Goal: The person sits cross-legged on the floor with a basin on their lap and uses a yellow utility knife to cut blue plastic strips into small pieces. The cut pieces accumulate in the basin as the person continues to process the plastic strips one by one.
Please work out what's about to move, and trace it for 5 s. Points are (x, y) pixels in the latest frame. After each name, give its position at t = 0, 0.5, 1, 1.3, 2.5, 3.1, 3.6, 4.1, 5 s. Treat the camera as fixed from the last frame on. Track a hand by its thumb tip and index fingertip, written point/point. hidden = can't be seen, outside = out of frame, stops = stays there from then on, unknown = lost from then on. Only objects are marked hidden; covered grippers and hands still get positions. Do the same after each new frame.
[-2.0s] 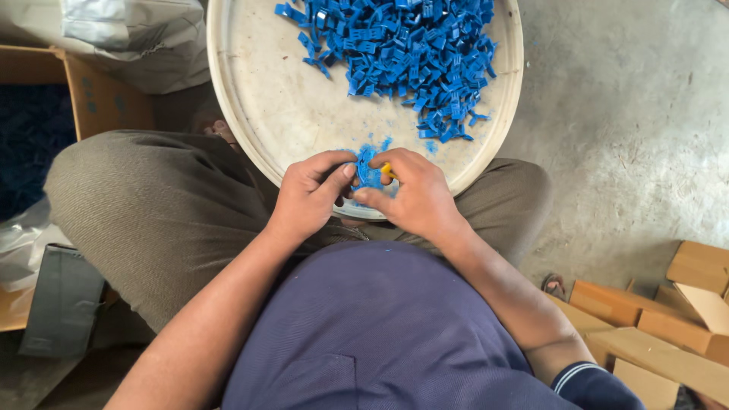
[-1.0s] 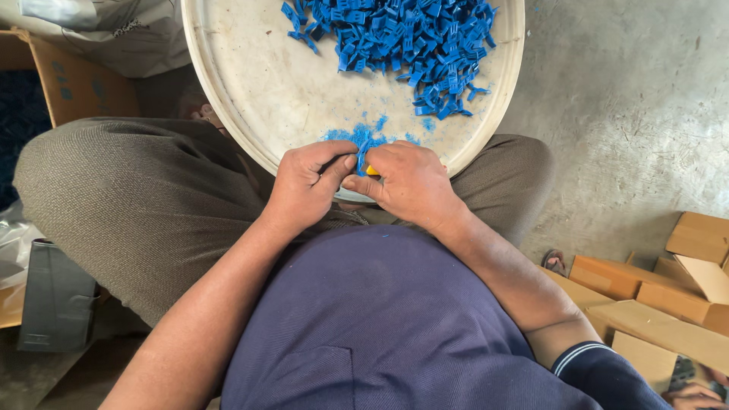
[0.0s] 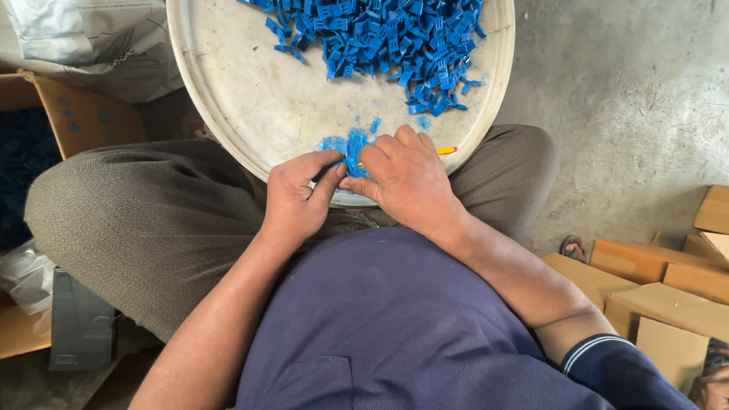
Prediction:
yellow utility knife: (403, 157) (408, 158) (410, 105) (383, 88) (375, 151) (368, 171) (372, 168) (379, 170) (388, 146)
blue plastic piece: (347, 165) (342, 167) (286, 147) hidden hidden hidden hidden hidden hidden
blue plastic piece: hidden hidden hidden hidden (357, 161) (354, 176) (358, 177) (359, 178) (352, 159)
left hand: (342, 167)/(340, 157) (336, 168)/(336, 160) (306, 149)/(300, 123) (314, 142)/(314, 134) (342, 162)/(351, 157) (345, 171)/(350, 176) (347, 175)/(353, 175) (349, 174)/(356, 176) (341, 155)/(349, 149)
right hand: (346, 189)/(369, 167) (346, 188)/(376, 173) (356, 112)/(359, 73) (337, 93)/(339, 58) (349, 183)/(365, 147) (347, 192)/(376, 173) (347, 196)/(377, 171) (344, 194)/(378, 173) (362, 157)/(366, 140)

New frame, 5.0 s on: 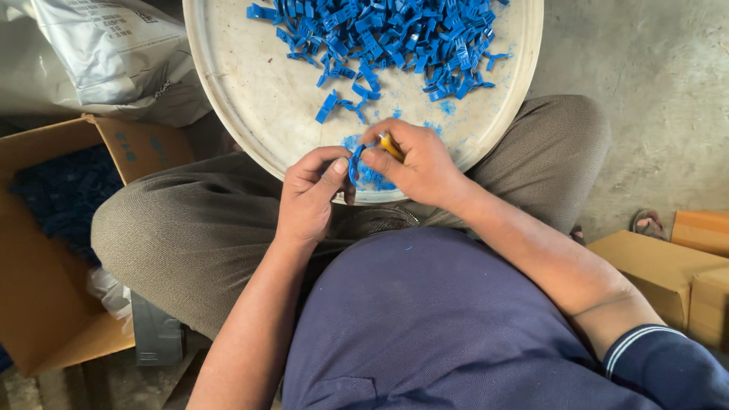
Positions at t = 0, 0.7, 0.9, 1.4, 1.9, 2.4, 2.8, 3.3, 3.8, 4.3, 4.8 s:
yellow utility knife: (390, 146) (372, 165) (374, 168) (414, 146) (415, 149) (422, 146) (384, 169) (377, 169) (379, 176) (390, 126) (361, 109)
blue plastic piece: (354, 164) (359, 164) (358, 166) (353, 162) (354, 163) (348, 161) (352, 163) (369, 178) (369, 180) (312, 155) (291, 159)
left hand: (342, 161)/(352, 154) (350, 166)/(352, 159) (351, 166)/(353, 158) (349, 163)/(348, 156) (352, 164)/(350, 158) (344, 163)/(345, 153) (346, 167)/(353, 152) (360, 180)/(370, 179) (357, 179)/(368, 184) (306, 148)/(310, 151) (322, 156)/(306, 139)
right hand: (363, 161)/(368, 142) (349, 192)/(379, 167) (350, 194)/(379, 170) (353, 191)/(373, 150) (359, 189)/(380, 164) (357, 191)/(389, 169) (358, 175)/(365, 161) (353, 206)/(381, 170) (353, 204)/(385, 178) (368, 132)/(377, 127) (351, 119)/(361, 107)

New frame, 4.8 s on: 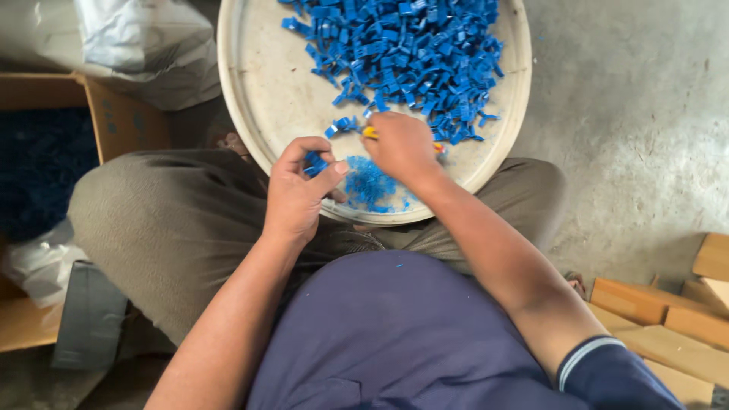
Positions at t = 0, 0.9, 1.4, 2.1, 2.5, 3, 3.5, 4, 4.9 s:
yellow utility knife: (374, 133) (389, 178) (393, 186) (390, 185) (393, 191) (405, 174) (384, 178) (384, 191) (424, 176)
left hand: (344, 166)/(331, 148) (365, 187)/(372, 184) (366, 186)/(372, 182) (367, 191)/(374, 188) (367, 190)/(374, 185) (355, 177)/(362, 162) (362, 181)/(364, 173) stops
right hand: (362, 140)/(374, 132) (366, 201)/(390, 181) (364, 197)/(396, 187) (362, 198)/(395, 189) (361, 200)/(396, 195) (380, 178)/(384, 173) (357, 206)/(386, 178) (358, 204)/(392, 195) (367, 204)/(392, 186)

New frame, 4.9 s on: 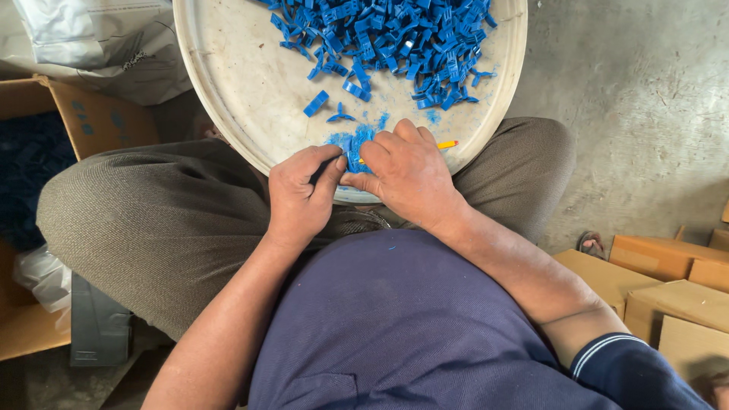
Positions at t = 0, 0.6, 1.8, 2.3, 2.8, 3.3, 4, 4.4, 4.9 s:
yellow utility knife: (407, 153) (413, 146) (414, 148) (372, 166) (385, 150) (372, 169) (372, 176) (369, 122) (382, 134)
blue plastic piece: (347, 161) (345, 156) (345, 157) (334, 156) (346, 168) (360, 181) (353, 171) (265, 148) (312, 167)
blue plastic piece: (341, 115) (341, 115) (341, 115) (341, 115) (341, 115) (341, 115) (341, 115) (330, 122) (353, 141)
left hand: (341, 160)/(340, 152) (339, 157)/(336, 150) (341, 159)/(337, 152) (319, 158)/(326, 144) (339, 173)/(345, 176) (354, 181)/(361, 182) (340, 165)/(347, 170) (289, 134)/(293, 147) (339, 156)/(336, 140)
right hand: (348, 187)/(373, 166) (347, 184)/(375, 153) (350, 186)/(375, 158) (349, 170)/(359, 164) (359, 189)/(374, 143) (346, 202)/(374, 174) (341, 189)/(376, 175) (333, 131)/(330, 118) (358, 142)/(363, 138)

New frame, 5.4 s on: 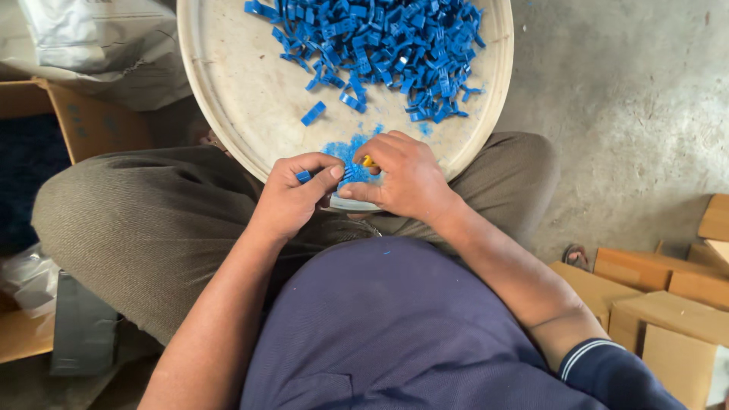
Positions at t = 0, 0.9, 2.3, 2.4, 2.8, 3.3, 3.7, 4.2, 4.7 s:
yellow utility knife: (369, 162) (367, 172) (390, 159) (394, 155) (361, 163) (362, 173) (365, 170) (403, 159) (403, 160)
blue plastic piece: (303, 177) (310, 182) (301, 175) (303, 177) (309, 183) (313, 184) (310, 182) (317, 185) (320, 187)
left hand: (339, 170)/(346, 175) (345, 177)/(352, 182) (330, 163)/(342, 153) (335, 167)/(345, 159) (338, 167)/(337, 160) stops
right hand: (342, 197)/(364, 163) (339, 196)/(375, 177) (362, 165)/(368, 160) (365, 162)/(371, 159) (338, 194)/(361, 165) (335, 194)/(371, 178) (337, 197)/(366, 174) (344, 192)/(363, 161) (347, 189)/(369, 172)

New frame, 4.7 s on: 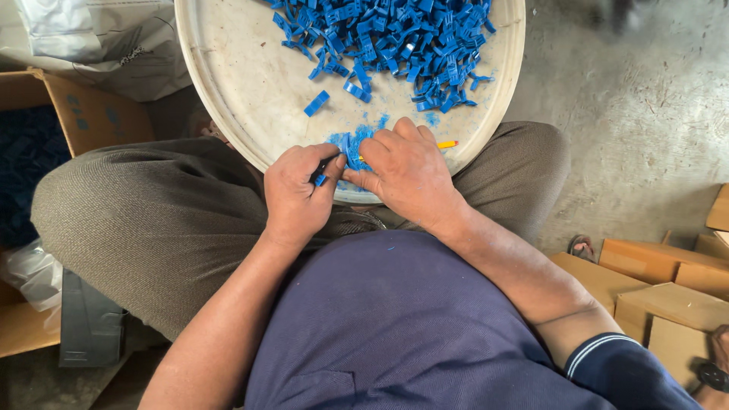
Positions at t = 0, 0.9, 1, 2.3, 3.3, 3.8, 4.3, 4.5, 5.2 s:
yellow utility knife: (407, 150) (370, 175) (372, 175) (371, 175) (365, 126) (422, 141) (408, 165) (402, 158) (385, 167)
blue plastic piece: (320, 179) (307, 172) (308, 171) (314, 182) (273, 139) hidden hidden hidden hidden
blue plastic piece: (345, 158) (341, 154) (345, 156) (361, 178) (311, 155) hidden hidden hidden hidden
blue plastic piece: (316, 102) (316, 102) (316, 102) (316, 102) (325, 126) (379, 128) (378, 158) (376, 163) (374, 169)
left hand: (341, 159)/(335, 154) (337, 156)/(337, 150) (339, 157)/(341, 151) (351, 177)/(358, 183) (302, 126)/(301, 111) (346, 143)/(324, 158) (368, 158)/(372, 160) (369, 167)/(370, 168) (360, 175)/(364, 178)
right hand: (348, 181)/(371, 163) (349, 184)/(344, 158) (349, 184)/(348, 162) (342, 204)/(383, 179) (337, 131)/(331, 116) (388, 148)/(393, 137) (377, 175)/(385, 156) (371, 177)/(385, 156) (351, 183)/(388, 173)

